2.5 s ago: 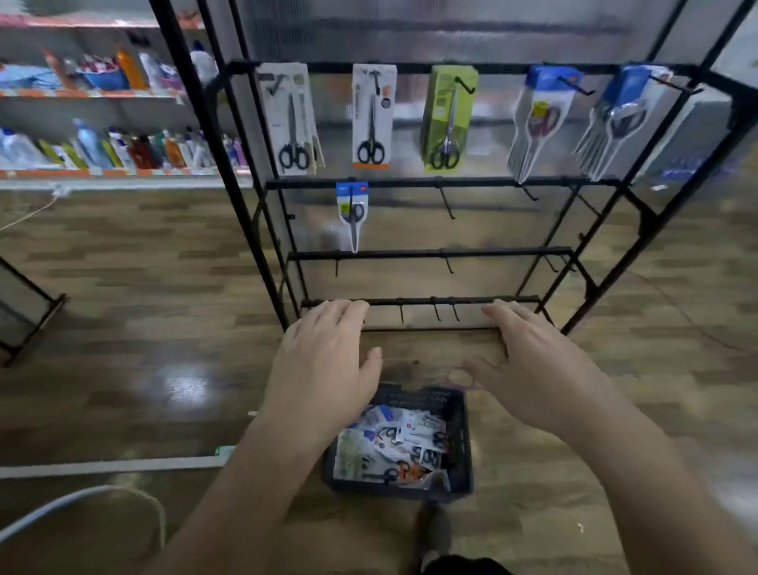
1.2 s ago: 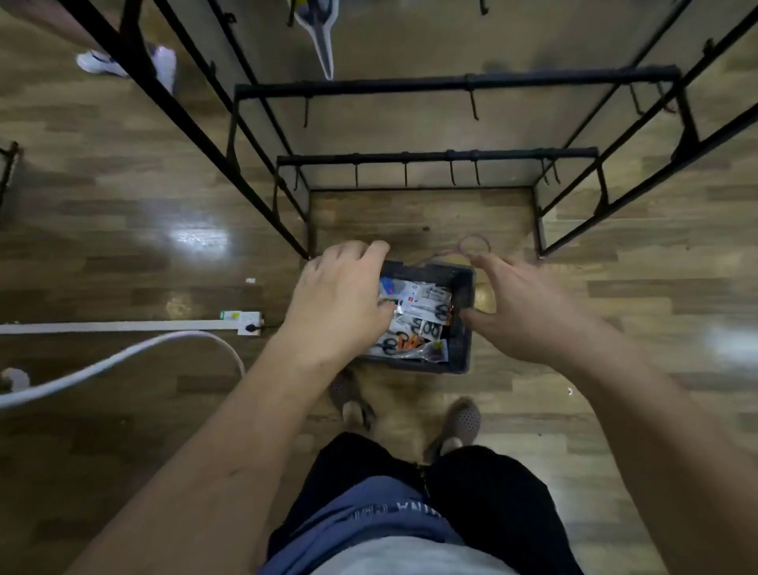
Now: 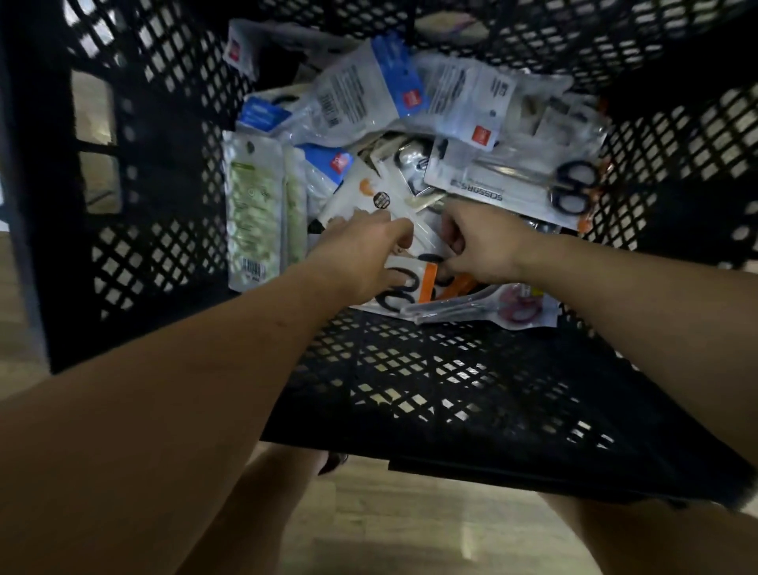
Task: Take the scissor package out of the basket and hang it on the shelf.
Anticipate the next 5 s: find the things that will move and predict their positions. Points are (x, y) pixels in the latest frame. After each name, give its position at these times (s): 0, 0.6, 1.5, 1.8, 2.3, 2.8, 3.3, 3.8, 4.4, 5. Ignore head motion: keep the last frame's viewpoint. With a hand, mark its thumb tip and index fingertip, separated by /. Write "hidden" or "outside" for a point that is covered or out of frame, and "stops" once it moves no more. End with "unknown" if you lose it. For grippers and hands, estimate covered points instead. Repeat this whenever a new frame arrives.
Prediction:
white and orange scissors package: (379, 231) (422, 227) hidden hidden hidden hidden hidden hidden hidden hidden
left hand: (411, 276)/(405, 243) (413, 198)/(409, 198) unknown
right hand: (438, 281)/(447, 242) (511, 204)/(502, 175) unknown

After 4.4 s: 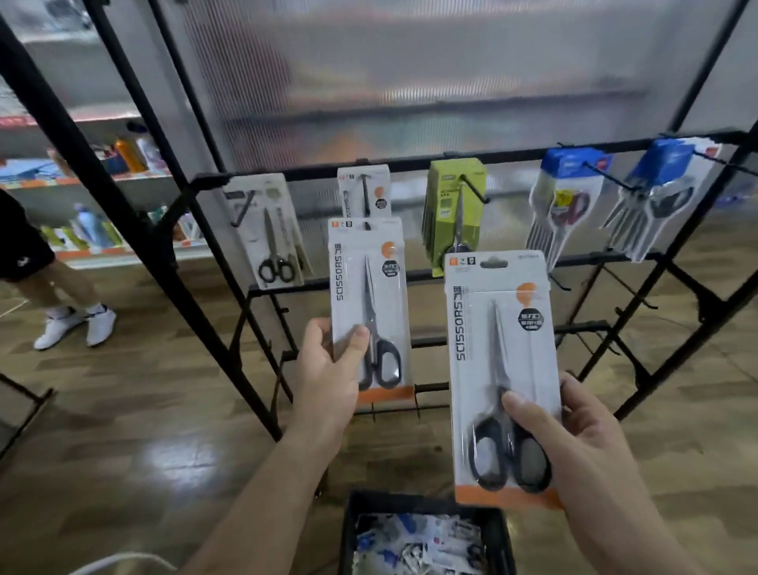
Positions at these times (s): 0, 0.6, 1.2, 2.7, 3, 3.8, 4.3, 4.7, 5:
white and orange scissors package: (370, 308) (365, 240) (368, 209) hidden hidden hidden hidden hidden hidden
white and orange scissors package: (502, 377) (440, 313) (381, 274) (376, 216) (376, 216) hidden hidden hidden hidden
left hand: (363, 326)/(354, 319) (358, 261)/(361, 268) (362, 241)/(354, 253) (483, 338)/(480, 305) (475, 386)/(461, 350) (435, 493)/(423, 456) (427, 573)/(418, 539) outside/(420, 566) outside/(438, 565)
right hand: (506, 401)/(501, 381) (452, 351)/(450, 338) (404, 290)/(399, 299) (537, 350)/(553, 302) (542, 389)/(543, 346) (489, 486)/(489, 446) outside/(457, 563) outside outside

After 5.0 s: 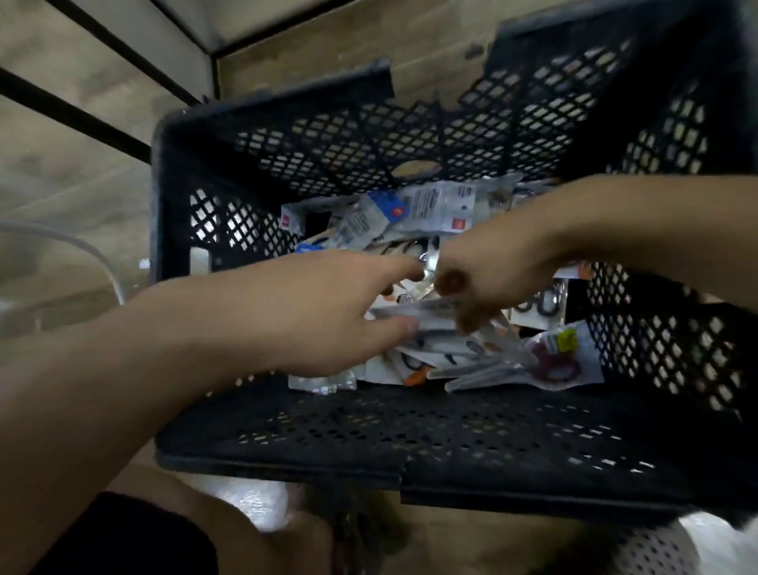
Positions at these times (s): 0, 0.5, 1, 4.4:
white and orange scissors package: (420, 322) (429, 324) (375, 291) hidden
left hand: (428, 318)/(434, 265) (424, 333)/(422, 281) (369, 282)/(354, 294) unknown
right hand: (454, 323)/(473, 311) (418, 275)/(418, 268) (508, 266)/(493, 234) unknown

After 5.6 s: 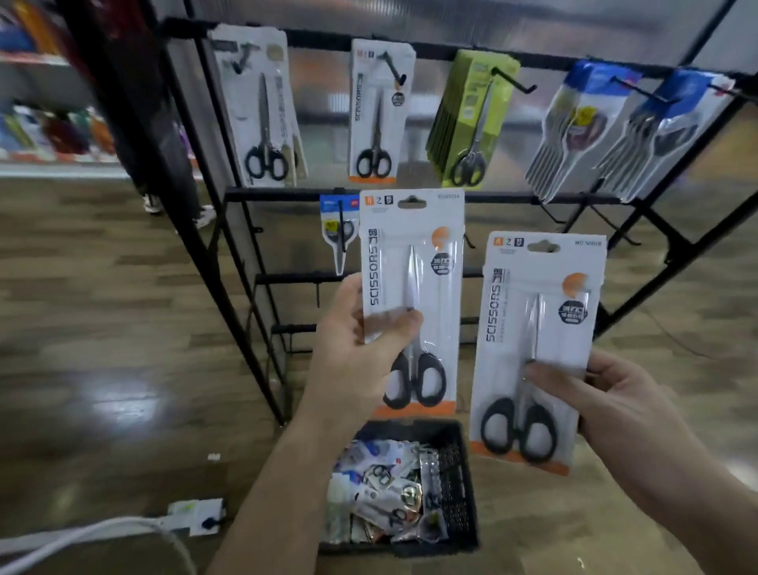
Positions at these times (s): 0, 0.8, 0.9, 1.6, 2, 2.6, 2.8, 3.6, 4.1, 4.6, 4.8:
white and orange scissors package: (412, 302) (388, 242) (382, 211) (375, 184) (362, 143) (377, 116) (377, 116) (377, 116) (377, 116) (377, 116) hidden
white and orange scissors package: (535, 350) (554, 272) (540, 248) (492, 199) (493, 218) (410, 180) (407, 184) (405, 176) (407, 172) (389, 157) (382, 126)
left hand: (412, 321)/(402, 284) (431, 209)/(427, 179) (414, 165)/(403, 139) (383, 127)/(384, 141) (374, 104)/(373, 130) (350, 128)/(336, 120) (341, 142)/(333, 131) (310, 175)/(309, 167) (335, 170)/(332, 154) (325, 172)/(327, 159) (318, 175)/(319, 169)
right hand: (531, 368)/(514, 355) (578, 251)/(552, 248) (560, 224)/(535, 224) (504, 170)/(484, 175) (499, 196)/(487, 196) (417, 141)/(404, 161) (407, 149)/(399, 179) (407, 126)/(407, 178) (414, 127)/(417, 166) (394, 107)/(389, 146) (379, 85)/(385, 124)

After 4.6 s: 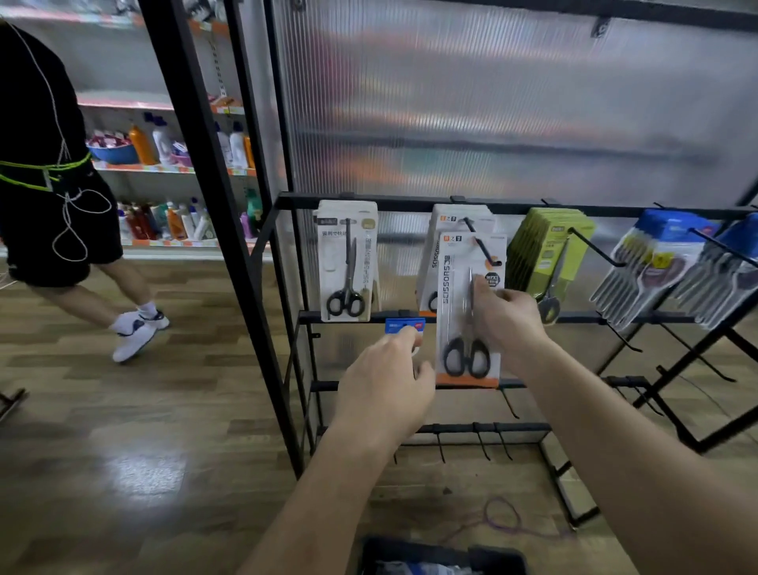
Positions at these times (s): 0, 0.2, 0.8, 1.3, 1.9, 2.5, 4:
white and orange scissors package: (470, 308) (460, 273) (455, 264) stops
left hand: (426, 353)/(423, 332) (417, 352)/(415, 341) (535, 390)/(514, 345) outside/(710, 458) outside outside outside/(459, 553)
right hand: (481, 273)/(474, 303) (463, 247)/(464, 273) (612, 395)/(623, 321) outside outside outside outside/(526, 553)

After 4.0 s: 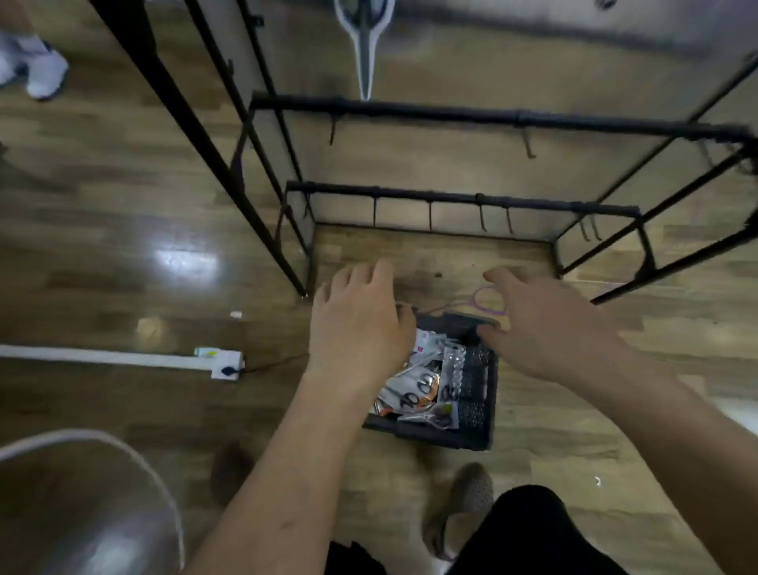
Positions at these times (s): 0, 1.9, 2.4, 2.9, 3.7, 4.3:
white and orange scissors package: hidden hidden (395, 355) (382, 341) hidden hidden

